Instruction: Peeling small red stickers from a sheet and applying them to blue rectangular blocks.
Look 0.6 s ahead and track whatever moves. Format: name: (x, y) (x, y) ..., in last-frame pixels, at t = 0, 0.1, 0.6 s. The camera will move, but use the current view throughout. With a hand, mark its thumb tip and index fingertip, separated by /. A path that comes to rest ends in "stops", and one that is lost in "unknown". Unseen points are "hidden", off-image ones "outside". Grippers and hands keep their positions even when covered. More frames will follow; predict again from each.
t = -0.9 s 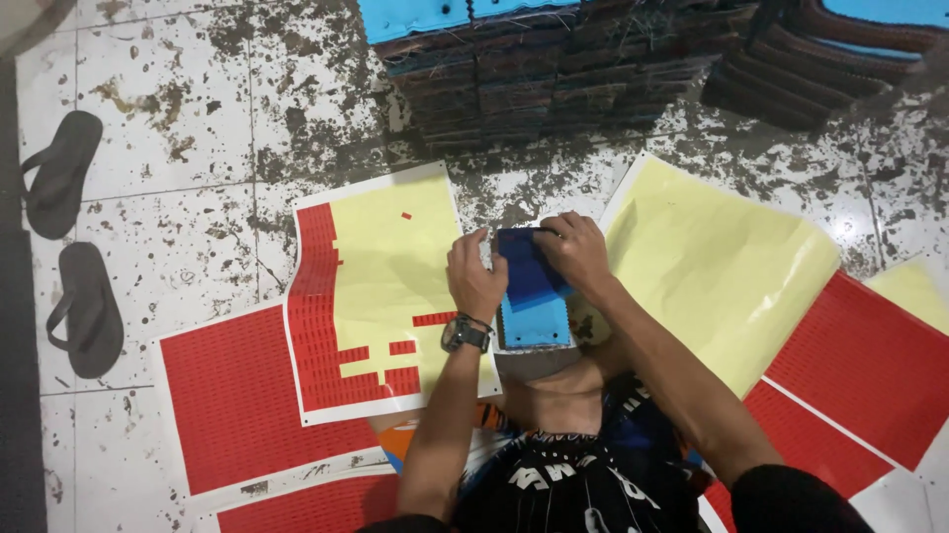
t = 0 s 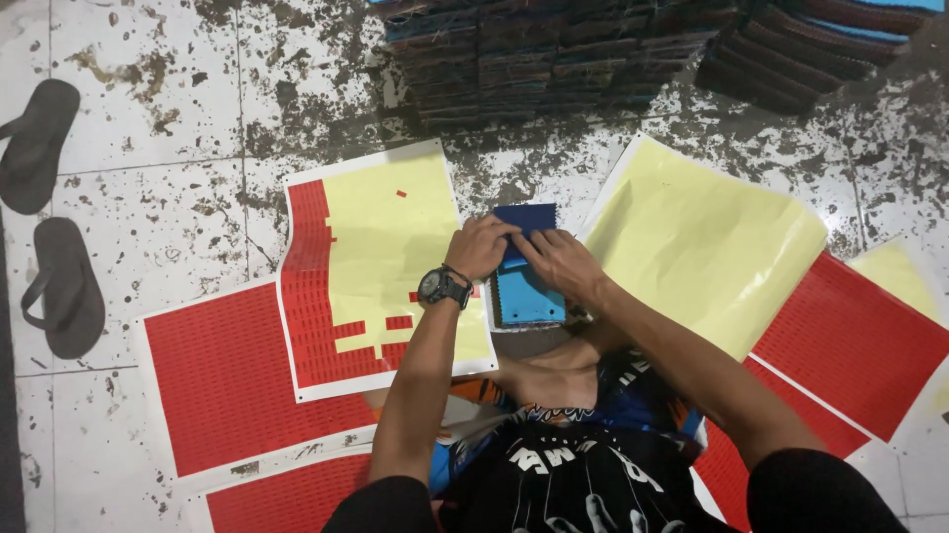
dark blue fabric swatch: (525, 232) (523, 238) (528, 273)
right hand: (530, 257)/(515, 237) (531, 259)/(519, 244) (531, 337)/(524, 316)

